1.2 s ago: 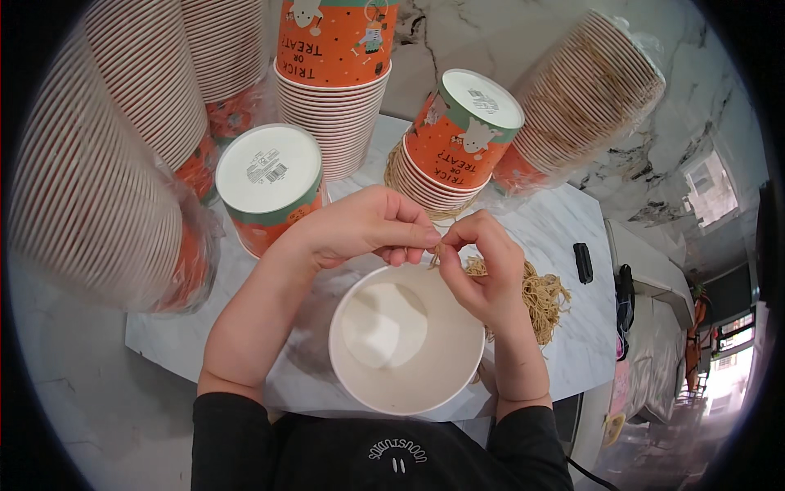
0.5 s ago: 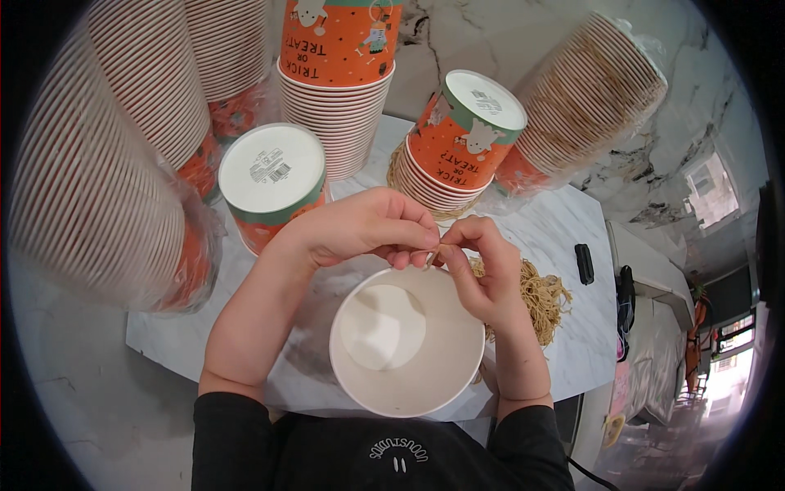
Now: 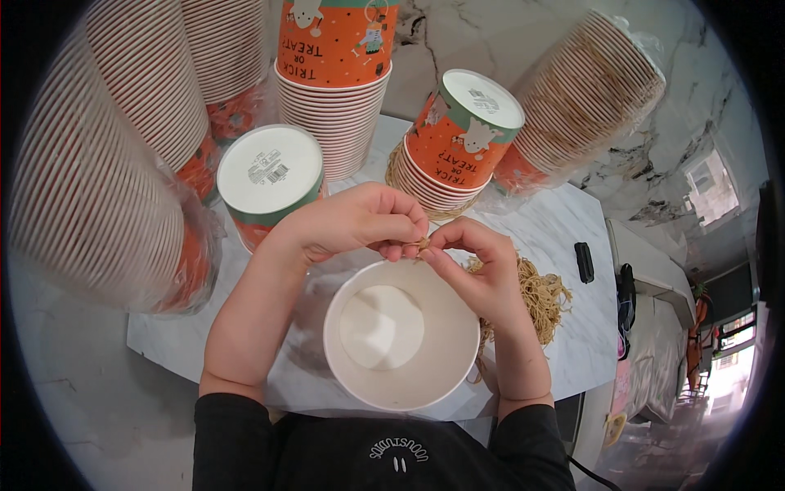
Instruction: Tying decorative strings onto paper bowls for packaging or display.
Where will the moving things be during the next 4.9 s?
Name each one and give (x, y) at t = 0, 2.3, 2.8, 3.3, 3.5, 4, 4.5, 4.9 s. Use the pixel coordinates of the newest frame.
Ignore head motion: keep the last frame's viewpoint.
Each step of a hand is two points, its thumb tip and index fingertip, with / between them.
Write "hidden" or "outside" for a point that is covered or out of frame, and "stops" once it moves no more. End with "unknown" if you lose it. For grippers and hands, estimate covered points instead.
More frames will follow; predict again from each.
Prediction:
orange Halloween paper bowl: (401, 334) (411, 345) (415, 337) (423, 343) (424, 334) (428, 322) (427, 305) (427, 275)
piece of jute string: (423, 247) (440, 257) (467, 246) (490, 236) (488, 233) (493, 229) (508, 238) (498, 261)
left hand: (421, 233)/(420, 242) (440, 237)/(452, 208) (456, 262)/(459, 247) (445, 277)/(442, 270) (441, 273)/(441, 263) (438, 258)/(440, 246) (423, 239)/(426, 226) (409, 220)/(410, 205)
right hand: (426, 256)/(435, 250) (443, 244)/(436, 215) (471, 237)/(469, 233) (527, 206)/(525, 205) (524, 203)/(525, 203) (534, 213)/(537, 214) (589, 233)/(580, 216) (655, 289)/(592, 267)

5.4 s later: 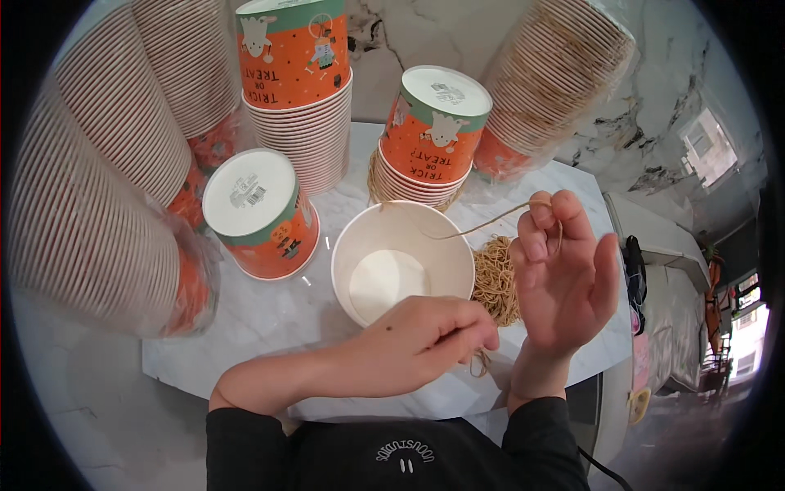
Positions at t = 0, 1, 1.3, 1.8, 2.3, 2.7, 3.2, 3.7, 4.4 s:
orange Halloween paper bowl: (402, 264) (402, 264) (404, 279) (416, 303) (409, 288) (418, 308) (418, 308) (418, 308) (390, 236)
piece of jute string: (478, 226) (429, 245) (387, 209) (396, 229) (405, 213) (442, 242) (443, 263) (468, 235) (445, 243)
left hand: (485, 338)/(490, 342) (400, 237)/(391, 235) (378, 221)/(366, 187) (397, 241)/(385, 190) (391, 234)/(381, 197) (446, 254)/(453, 230) (435, 261)/(438, 268) (459, 311)/(450, 289) (415, 279)/(440, 223)
right hand: (626, 239)/(557, 197) (442, 260)/(437, 237) (411, 228)/(406, 203) (413, 239)/(404, 224) (429, 225)/(429, 215) (452, 236)/(452, 222) (457, 275)/(455, 258) (476, 250)/(482, 239) (452, 254)/(460, 243)

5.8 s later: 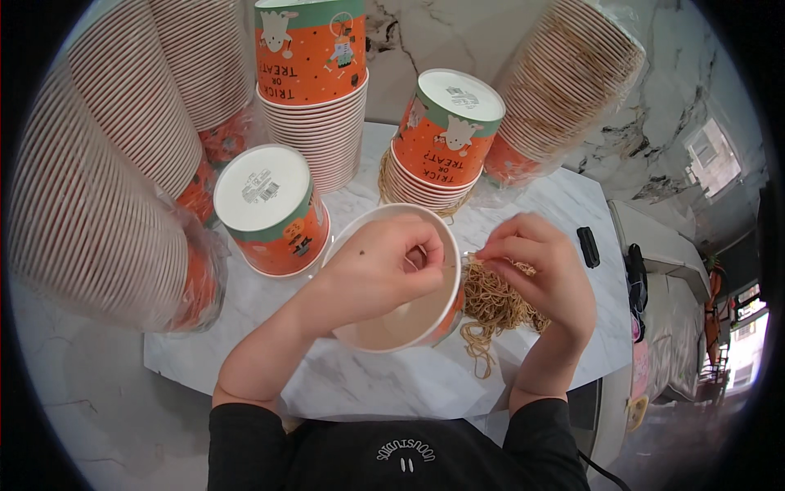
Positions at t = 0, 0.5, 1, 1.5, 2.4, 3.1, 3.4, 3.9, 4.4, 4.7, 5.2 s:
orange Halloween paper bowl: (399, 292) (419, 301) (427, 300) (418, 340) (393, 339) (390, 315) (388, 315) (389, 311) (380, 318) stops
piece of jute string: (467, 254) (461, 247) (451, 264) (436, 268) (366, 334) (356, 319) (361, 313) (344, 308) stops
left hand: (432, 273)/(431, 271) (442, 278)/(438, 268) (442, 271)/(452, 250) (419, 270)/(426, 256) (396, 267)/(403, 247) (396, 244)/(400, 226) (406, 249)/(403, 232) (403, 244)/(389, 245) (393, 242)/(391, 248) (396, 241)/(393, 245) (401, 236)/(400, 236)
right hand: (491, 263)/(485, 251) (465, 271)/(457, 234) (467, 289)/(466, 277) (475, 302)/(470, 289) (426, 284)/(418, 277) (425, 243)/(423, 239) (422, 248)/(422, 237) (422, 246)/(420, 236) (410, 261)/(418, 242) (408, 259)/(419, 246) (411, 253)/(420, 245)

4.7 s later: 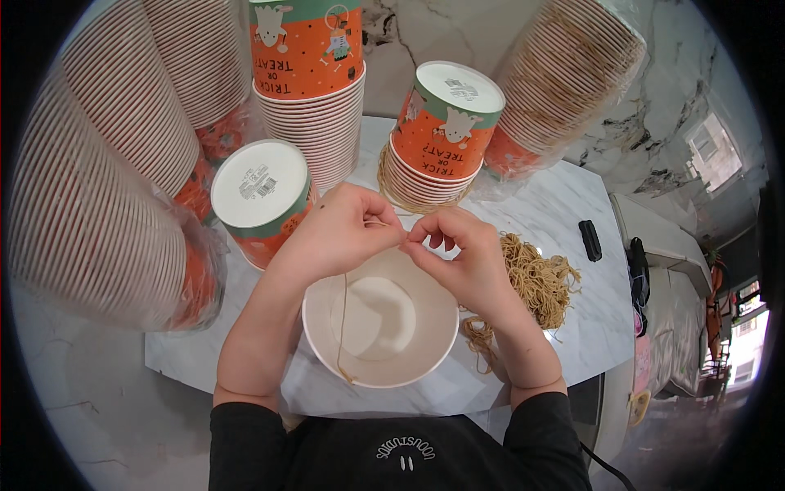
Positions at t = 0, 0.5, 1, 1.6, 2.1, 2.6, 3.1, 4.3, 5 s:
orange Halloween paper bowl: (380, 312) (381, 313) (391, 330) (441, 318) (433, 324) (436, 336) (436, 337) (429, 313) (440, 300)
piece of jute string: (345, 304) (343, 305) (348, 314) (414, 320) (415, 315) (415, 320) (413, 323) (402, 309) (410, 304)
left hand: (396, 235)/(393, 239) (401, 230)/(400, 231) (406, 250)/(405, 254) (423, 234)/(420, 244) (420, 229)/(422, 234) (418, 240)/(418, 241) (411, 254)/(415, 257) (423, 228)/(423, 220) (428, 218)/(428, 211)
right hand: (408, 254)/(420, 240) (412, 247)/(421, 239) (426, 256)/(428, 245) (439, 247)/(439, 238) (436, 244)/(440, 239) (437, 267)/(437, 256) (436, 274)/(434, 261) (436, 235)/(440, 227) (446, 217)/(451, 212)

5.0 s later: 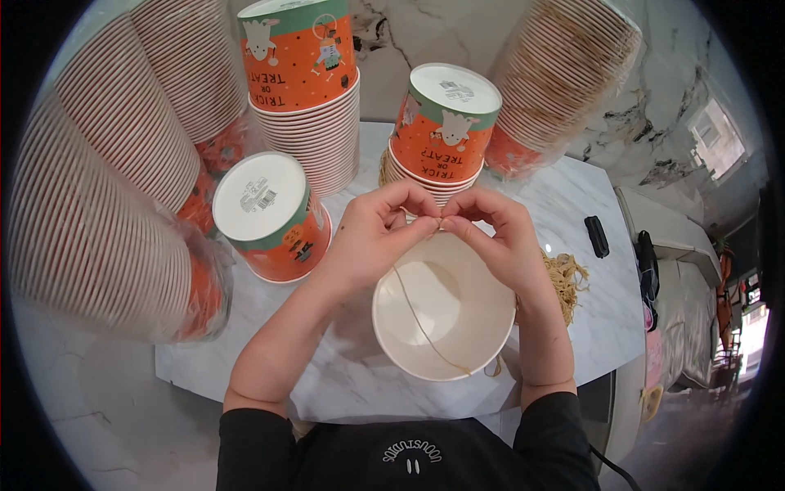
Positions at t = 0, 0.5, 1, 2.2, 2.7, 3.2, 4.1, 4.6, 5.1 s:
orange Halloween paper bowl: (443, 306) (437, 307) (434, 309) (425, 317) (426, 318) (426, 319) (427, 329) (422, 339) (433, 317)
piece of jute string: (413, 311) (410, 312) (407, 308) (406, 307) (404, 308) (403, 307) (392, 314) (415, 315) (417, 369)
left hand: (428, 224)/(428, 216) (425, 225)/(424, 217) (420, 227)/(415, 218) (414, 237)/(414, 237) (417, 237)/(417, 239) (413, 237)/(414, 239) (402, 239)/(397, 239) (428, 246)/(422, 234) (395, 321)/(369, 322)
right hand: (446, 222)/(450, 217) (440, 229)/(445, 218) (433, 230)/(435, 226) (429, 241)/(432, 231) (430, 240)/(429, 236) (427, 244)/(429, 239) (436, 261)/(439, 250) (425, 258)/(432, 245) (463, 249)/(465, 235)

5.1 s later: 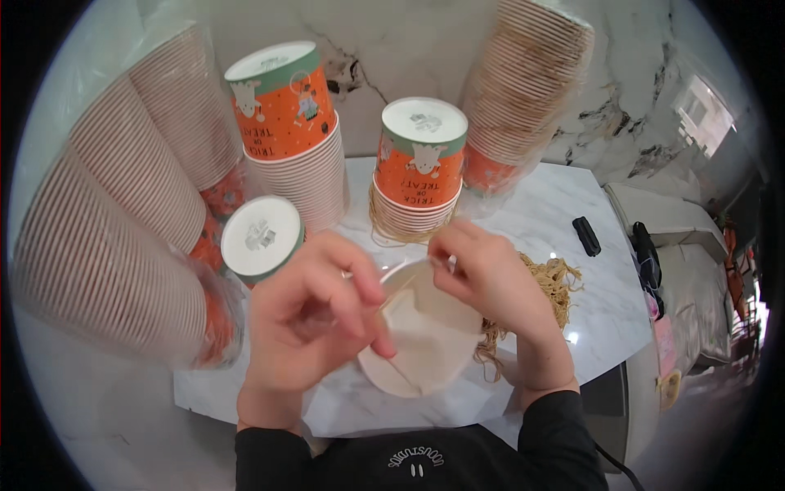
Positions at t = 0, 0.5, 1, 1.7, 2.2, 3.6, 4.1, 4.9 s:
orange Halloween paper bowl: (421, 329) (413, 85) (423, 114) (422, 145) stops
piece of jute string: (397, 369) (401, 167) (424, 204) (389, 224) (389, 224) hidden hidden hidden
orange Halloween paper bowl: (264, 242) (264, 242) (264, 242) (276, 258) (280, 262) (369, 291) (364, 298) (364, 298)
short stack of orange paper bowls: hidden hidden (292, 311) (317, 306) (336, 303) (275, 256) stops
piece of jute string: hidden hidden hidden hidden hidden (455, 353) (432, 366) (393, 410)
left hand: (367, 325)/(347, 328) (391, 201)/(385, 172) (406, 252)/(405, 221) (277, 258)/(264, 245) (262, 262)/(249, 248) (302, 311)/(320, 297) (336, 401)/(319, 378) (391, 415)/(386, 403)
right hand: (442, 266)/(442, 252) (475, 125)/(478, 120) (475, 161)/(473, 152) (399, 213)/(406, 168) (346, 284)/(331, 287) (457, 334)/(444, 331) (446, 375)/(445, 365) (406, 419)/(402, 405)

